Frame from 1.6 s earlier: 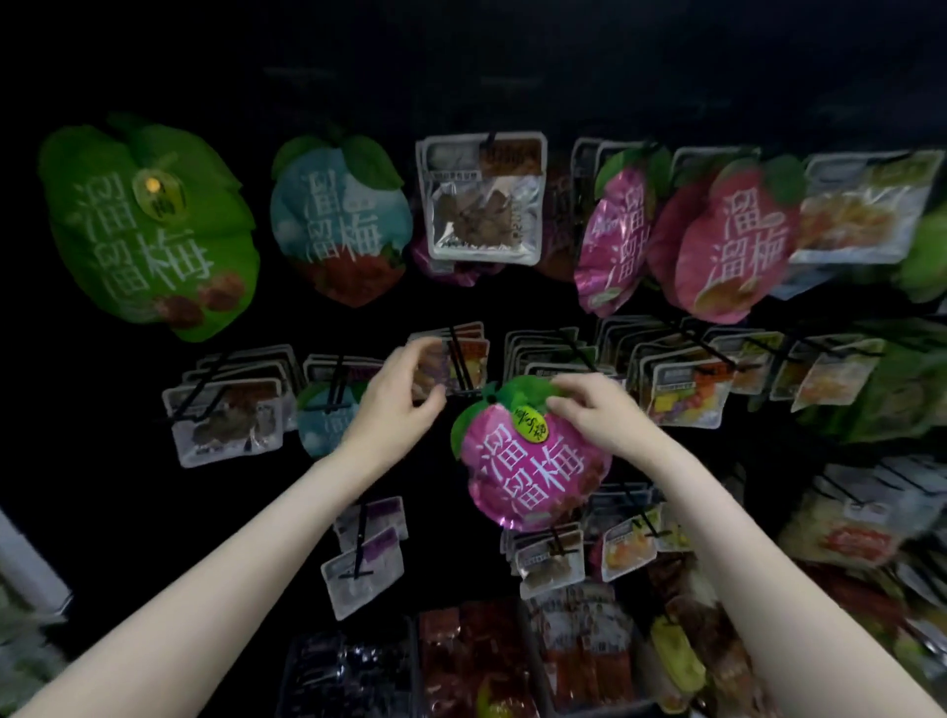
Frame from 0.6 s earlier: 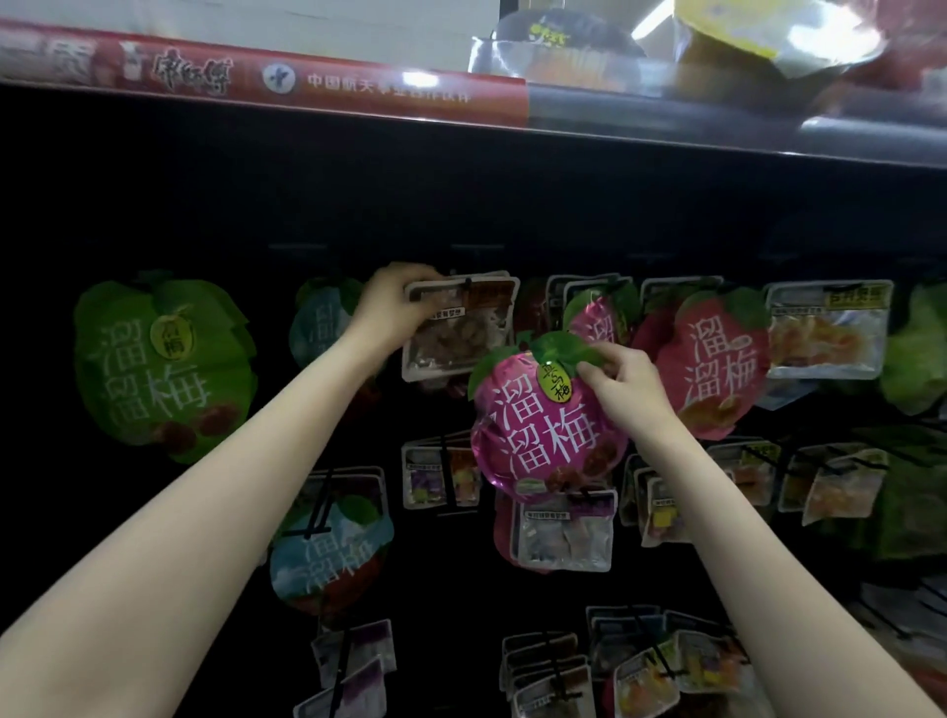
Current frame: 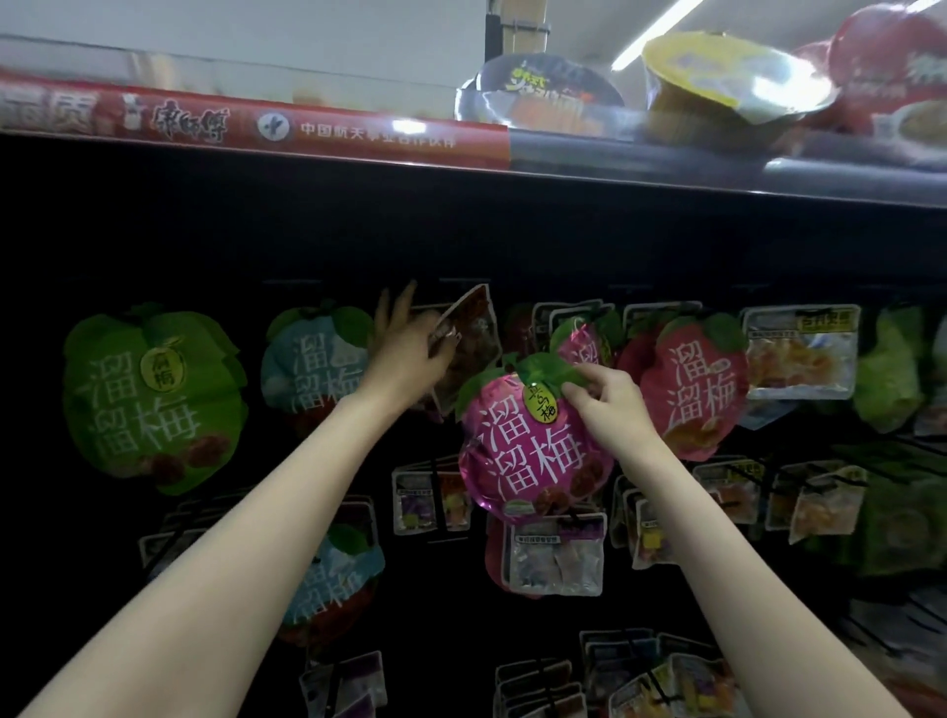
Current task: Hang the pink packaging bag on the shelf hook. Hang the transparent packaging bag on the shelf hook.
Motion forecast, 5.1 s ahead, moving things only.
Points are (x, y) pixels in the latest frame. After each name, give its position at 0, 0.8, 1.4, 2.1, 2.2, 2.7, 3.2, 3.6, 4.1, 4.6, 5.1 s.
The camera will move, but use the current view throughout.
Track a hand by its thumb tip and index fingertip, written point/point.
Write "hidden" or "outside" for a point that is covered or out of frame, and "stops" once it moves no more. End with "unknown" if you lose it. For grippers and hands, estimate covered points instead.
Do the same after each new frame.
magenta plum snack bag: (533, 440) (523, 410) (475, 379) (450, 370) (442, 363) (464, 363) stops
clear packet of brown candies: (462, 348) (435, 363) (325, 459) (341, 440) (338, 450) (371, 498) (301, 613) (261, 661) (182, 614) (185, 587) (207, 577)
clear purple-label candy packet: hidden hidden hidden hidden hidden (240, 550) outside outside outside outside outside
left hand: (453, 334)/(446, 318) (431, 320)/(436, 320) (331, 406)/(331, 405) (332, 393)/(329, 393) (321, 403)/(318, 403) (215, 486)/(219, 494) (108, 674)/(123, 663) (89, 702)/(98, 692) (89, 702)/(100, 697) (87, 708)/(98, 704) outside
right hand: (565, 378)/(559, 365) (549, 345)/(546, 332) (527, 330)/(498, 303) (495, 376)/(467, 330) (470, 366)/(458, 338) (395, 455)/(402, 458) (316, 564)/(287, 560) (279, 665)/(248, 617) (207, 598)/(184, 558) (222, 618)/(210, 549) outside

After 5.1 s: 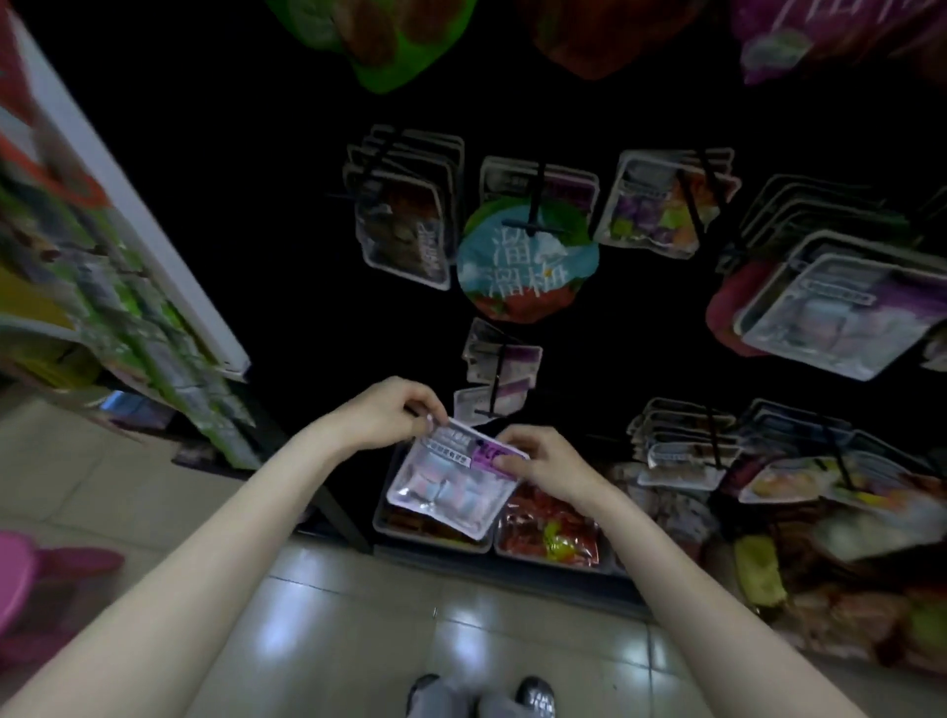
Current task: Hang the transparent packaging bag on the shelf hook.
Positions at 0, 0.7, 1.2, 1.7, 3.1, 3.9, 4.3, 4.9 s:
clear purple-label candy packet: (456, 477) (496, 432) (493, 456) (496, 449) (496, 405) stops
clear packet of brown candies: (684, 463) (684, 463) (684, 463) (684, 463) (684, 463) (699, 495) (729, 512) (674, 419)
left hand: (433, 424)/(447, 425) (472, 433)/(489, 407) (468, 438)/(488, 420) (468, 453)/(484, 432) (623, 466)/(632, 441) (641, 507)/(648, 489) (684, 502)/(675, 453) (635, 458)/(624, 443)
right hand: (493, 463)/(491, 460) (520, 408)/(517, 405) (506, 426)/(501, 422) (512, 415)/(513, 410) (759, 488)/(759, 445) (736, 482)/(728, 470) (777, 481)/(770, 480) (726, 418)/(712, 412)

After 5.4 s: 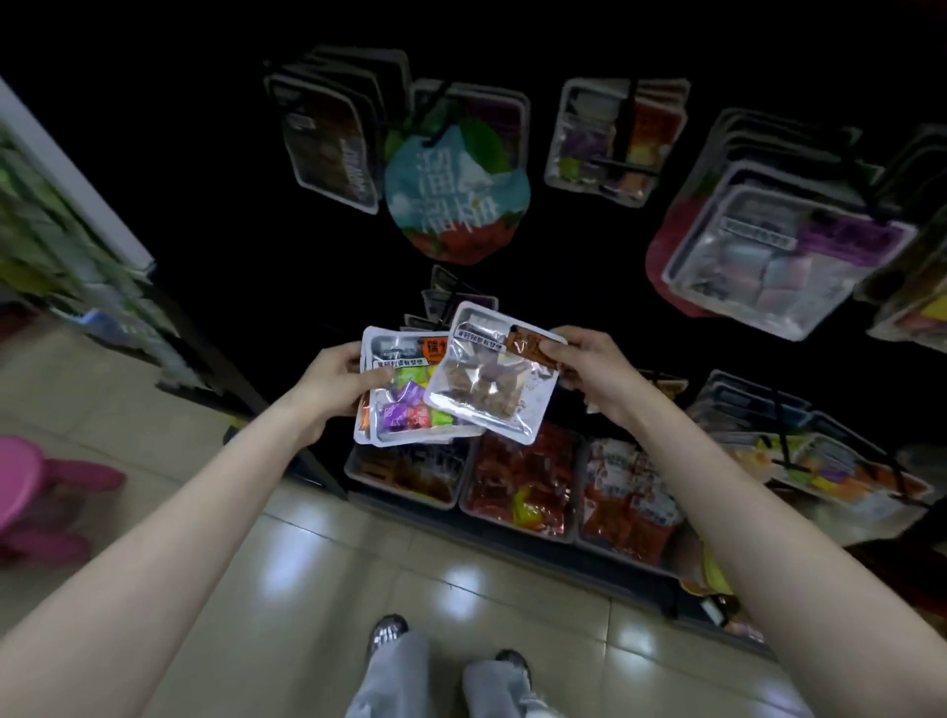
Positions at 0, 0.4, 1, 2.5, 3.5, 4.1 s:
clear packet of brown candies: (496, 372) (362, 287) (278, 170) (292, 151) stops
clear packet of colorful square candies: (411, 389) (272, 361) (297, 303) (601, 235) (620, 143) (620, 143)
clear packet of colorful square candies: (364, 412) (213, 389) (233, 339) (461, 272) (596, 263) (614, 255)
left hand: (393, 370)/(394, 357) (249, 346)/(245, 334) (267, 279)/(271, 263) (457, 236)/(460, 215) (575, 224)/(609, 141) (583, 233)/(605, 197)
right hand: (542, 342)/(534, 343) (386, 268)/(388, 263) (317, 114)/(331, 116) (638, 194)/(650, 177) (625, 229)/(662, 168) (651, 209)/(649, 157)

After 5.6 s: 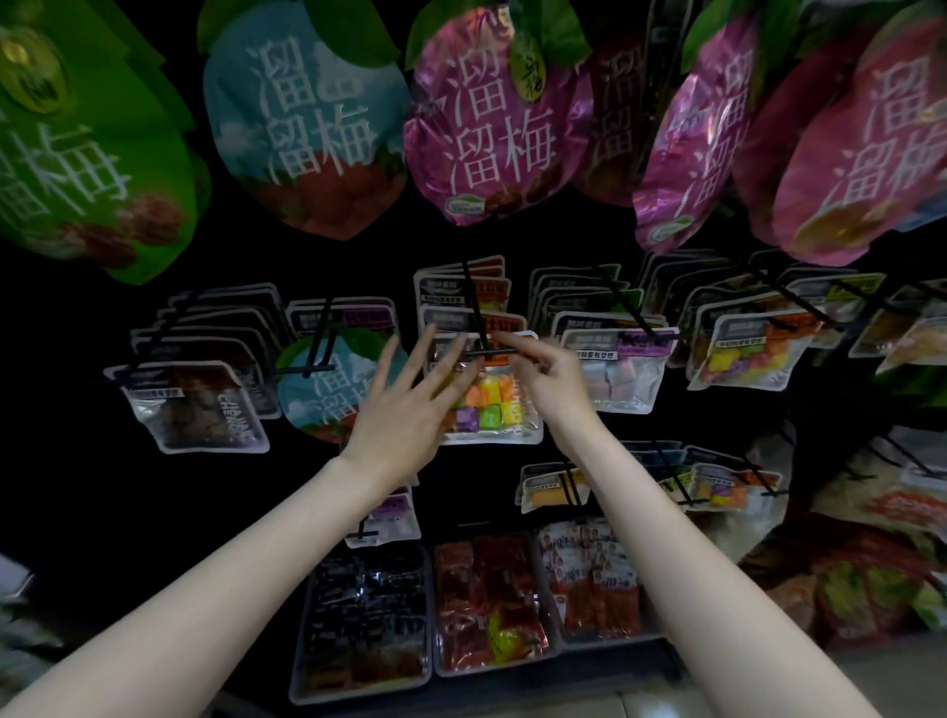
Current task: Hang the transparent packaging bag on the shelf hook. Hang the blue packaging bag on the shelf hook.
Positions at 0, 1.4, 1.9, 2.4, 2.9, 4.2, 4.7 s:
clear packet of colorful square candies: (490, 392) hidden (474, 344) stops
blue plum snack bag: (334, 385) (363, 361) (272, 84) (292, 125) (270, 96) (410, 213) (410, 213)
clear purple-label candy packet: (621, 370) (621, 370) (621, 370) (621, 370) (621, 370) (608, 483) (427, 580)
left hand: (429, 436)/(461, 363) (262, 353)/(267, 294) (211, 44)/outside (268, 65)/outside (364, 165)/(361, 66) (511, 412)/(510, 365) (365, 603)/(346, 546)
right hand: (511, 355)/(493, 326) (420, 293)/(409, 301) outside (378, 58)/(383, 30) (575, 236)/(561, 211) (627, 452)/(627, 446) (440, 547)/(445, 548)

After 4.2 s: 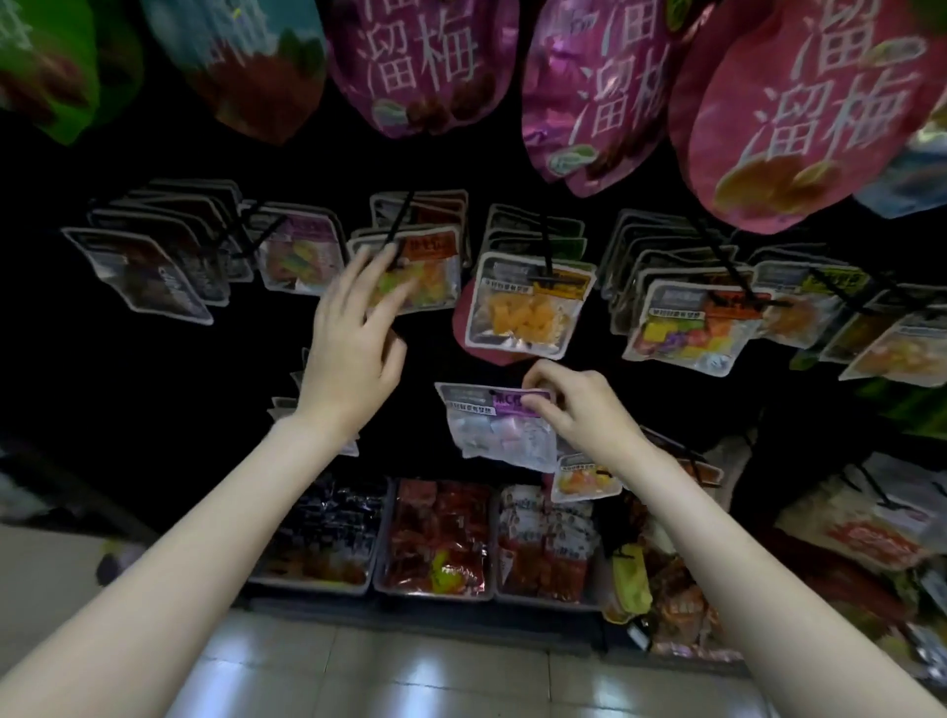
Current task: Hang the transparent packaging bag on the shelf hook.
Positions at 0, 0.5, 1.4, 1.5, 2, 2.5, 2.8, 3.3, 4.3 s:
clear purple-label candy packet: (500, 425) (333, 484) (304, 441) (308, 442) (322, 414) (305, 413) (325, 407) stops
clear packet of mango candies: (528, 306) (528, 306) (528, 306) (528, 306) (528, 306) (528, 306) (528, 306) (528, 301) (501, 495)
left hand: (393, 327)/(407, 283) (269, 488)/(265, 436) (270, 450)/(283, 416) (268, 451)/(283, 416) (268, 446)/(281, 411) (293, 432)/(300, 392) (408, 384)/(424, 341) (457, 345)/(461, 290) (486, 440)/(502, 424)
right hand: (517, 395)/(521, 391) (353, 458)/(356, 460) (331, 421)/(329, 425) (334, 421)/(326, 429) (340, 406)/(340, 405) (424, 408)/(427, 386) (551, 356)/(587, 343) (574, 292)/(599, 287) (538, 463)/(537, 443)

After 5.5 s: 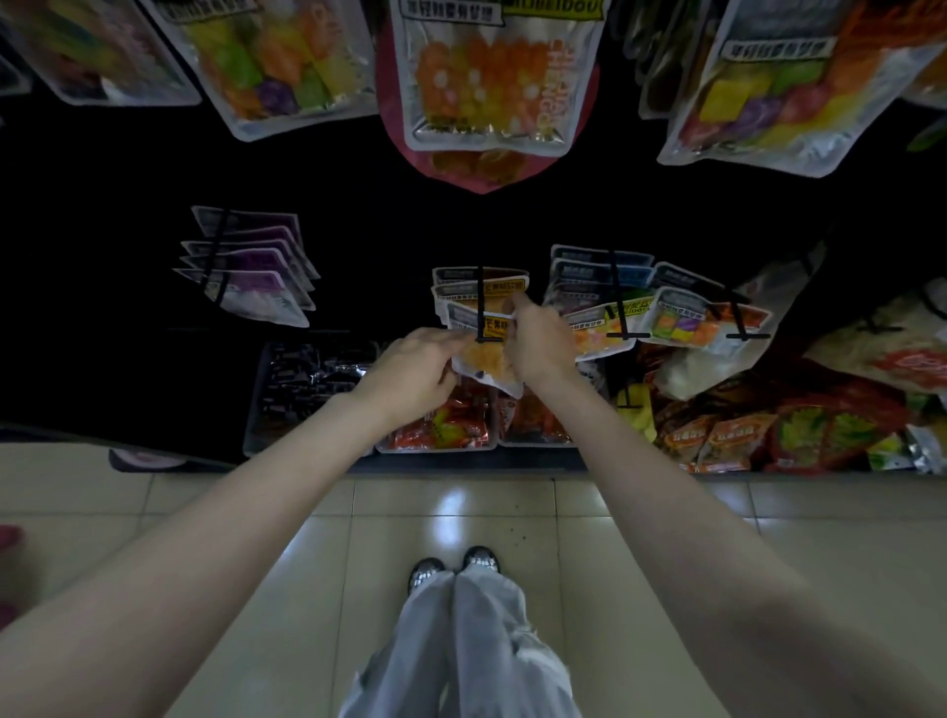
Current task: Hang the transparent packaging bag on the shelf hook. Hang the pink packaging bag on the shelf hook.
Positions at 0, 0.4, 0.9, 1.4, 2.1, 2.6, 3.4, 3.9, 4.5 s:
clear packet of mango candies: (485, 349) (479, 301) (469, 328) stops
clear packet of jelly beans: (496, 71) (496, 71) (499, 77) (491, 125) (435, 217) (334, 227) (386, 234) (430, 223) (497, 136)
pink plum snack bag: (485, 166) (485, 166) (485, 166) (485, 166) (485, 166) (485, 166) (475, 98) (631, 249) (643, 230)
left hand: (449, 363)/(472, 319) (432, 317)/(448, 252) (452, 69)/outside (421, 39)/(427, 13) (355, 144)/(338, 177) (228, 147)/(231, 164) (348, 141)/(352, 138) (384, 108)/(387, 103) outside
right hand: (524, 323)/(514, 302) (566, 253)/(568, 227) (543, 65)/outside (578, 41)/(590, 11) (484, 159)/(484, 145) (370, 161)/(368, 163) (515, 24)/(569, 4) (596, 160)/(598, 119) (667, 87)/(669, 52)

